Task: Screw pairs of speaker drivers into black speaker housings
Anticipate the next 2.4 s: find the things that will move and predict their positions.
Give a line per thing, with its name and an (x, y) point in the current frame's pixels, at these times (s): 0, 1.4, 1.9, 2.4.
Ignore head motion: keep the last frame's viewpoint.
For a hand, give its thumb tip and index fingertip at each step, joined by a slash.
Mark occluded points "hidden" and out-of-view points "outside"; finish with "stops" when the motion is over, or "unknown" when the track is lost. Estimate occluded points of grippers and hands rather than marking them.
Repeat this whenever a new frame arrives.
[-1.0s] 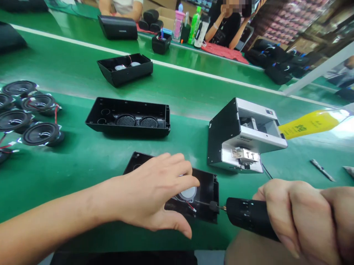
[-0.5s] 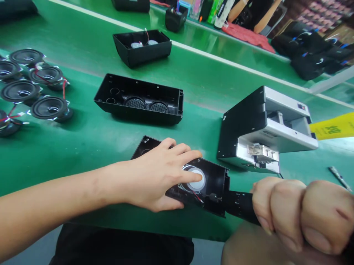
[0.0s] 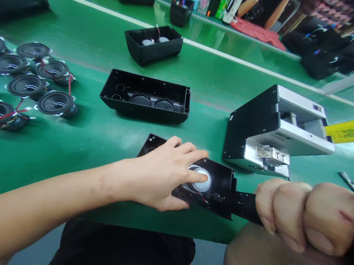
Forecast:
black electric screwdriver: (260, 211) (290, 237) outside hidden
left hand: (186, 204)/(200, 180) (188, 204)/(200, 180) (188, 204)/(201, 181) (200, 204)/(210, 175)
right hand: (320, 234)/(322, 247) (340, 249)/outside unknown

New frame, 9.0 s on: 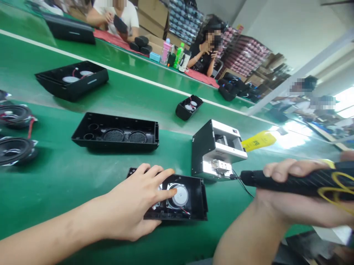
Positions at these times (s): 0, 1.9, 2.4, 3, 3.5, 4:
black electric screwdriver: hidden (213, 193) (213, 192) (212, 205) (207, 215) (274, 196)
left hand: (158, 217)/(176, 195) (143, 221)/(161, 192) (144, 220)/(161, 191) (145, 223)/(161, 192) (145, 223)/(161, 193) (141, 219)/(160, 192)

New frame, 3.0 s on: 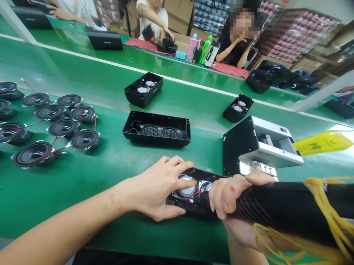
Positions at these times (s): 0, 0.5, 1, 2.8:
black electric screwdriver: (282, 206) (275, 215) outside (239, 197)
left hand: (183, 212)/(196, 187) (183, 212)/(196, 188) (179, 208)/(195, 186) (170, 210)/(188, 183)
right hand: (260, 213)/(256, 183) (249, 211)/(235, 204) unknown

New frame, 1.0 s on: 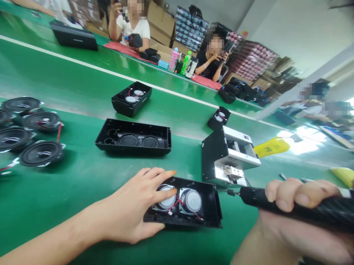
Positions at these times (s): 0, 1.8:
black electric screwdriver: (299, 206) (200, 213)
left hand: (158, 223)/(175, 197) (149, 227)/(168, 194)
right hand: outside (215, 236)/(218, 168)

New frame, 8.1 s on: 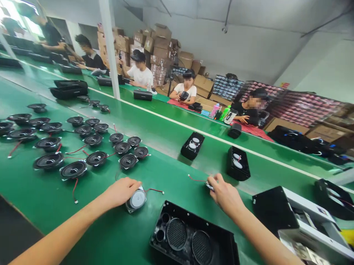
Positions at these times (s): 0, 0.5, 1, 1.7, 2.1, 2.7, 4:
round speaker driver with wire: (211, 186) (208, 191) (216, 193) (214, 246) (208, 247) (206, 244) (209, 242)
round speaker driver with wire: (136, 199) (137, 196) (180, 197) (193, 233) (189, 234) (186, 232) (192, 220)
left hand: (145, 182)/(132, 193) (137, 199)/(139, 191) (173, 201)/(171, 186) (183, 239)/(192, 222) (175, 239)/(186, 232) (173, 236)/(185, 224) (190, 231)/(190, 225)
right hand: (213, 190)/(209, 184) (208, 195)/(205, 183) (222, 198)/(219, 186) (219, 261)/(208, 238) (211, 259)/(203, 238) (209, 257)/(203, 237) (214, 250)/(211, 237)

